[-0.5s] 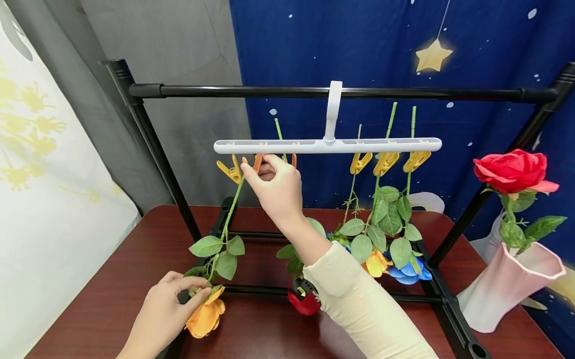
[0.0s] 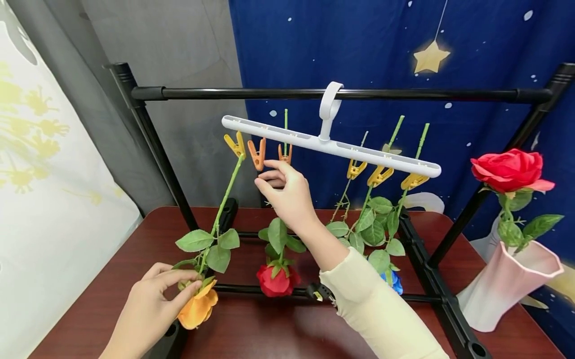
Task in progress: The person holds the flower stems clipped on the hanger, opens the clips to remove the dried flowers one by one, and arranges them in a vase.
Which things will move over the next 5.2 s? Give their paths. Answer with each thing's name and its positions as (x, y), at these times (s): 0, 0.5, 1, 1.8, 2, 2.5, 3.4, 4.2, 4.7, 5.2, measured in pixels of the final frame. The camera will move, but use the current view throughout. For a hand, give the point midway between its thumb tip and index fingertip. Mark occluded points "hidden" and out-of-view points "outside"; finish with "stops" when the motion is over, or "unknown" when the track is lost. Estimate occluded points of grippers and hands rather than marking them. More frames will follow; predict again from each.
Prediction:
yellow-orange rose with leafy stem: (207, 257) (239, 251) (269, 259) (296, 265) (296, 264) (296, 265) (297, 272) (297, 257) (299, 234) (317, 222)
left hand: (194, 287) (216, 275) (241, 277) (269, 274) (270, 273) (272, 272) (277, 275) (229, 241) (291, 283) (294, 276)
right hand: (253, 172) (298, 207) (324, 237) (311, 256) (314, 257) (306, 268) (308, 274) (324, 264) (327, 250) (347, 240)

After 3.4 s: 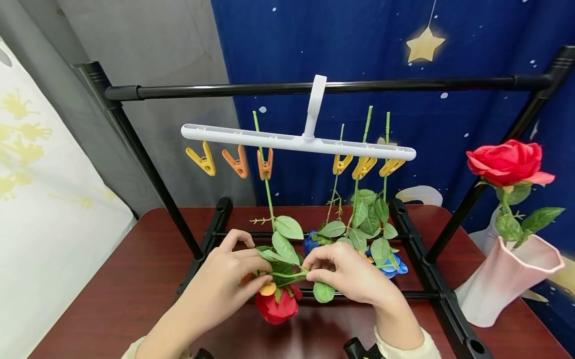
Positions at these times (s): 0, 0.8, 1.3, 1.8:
yellow-orange rose with leafy stem: (287, 275) (286, 260) (286, 237) (304, 225)
left hand: (266, 279) (215, 246) (281, 288) (286, 279)
right hand: (299, 277) (314, 268) (316, 253) (337, 242)

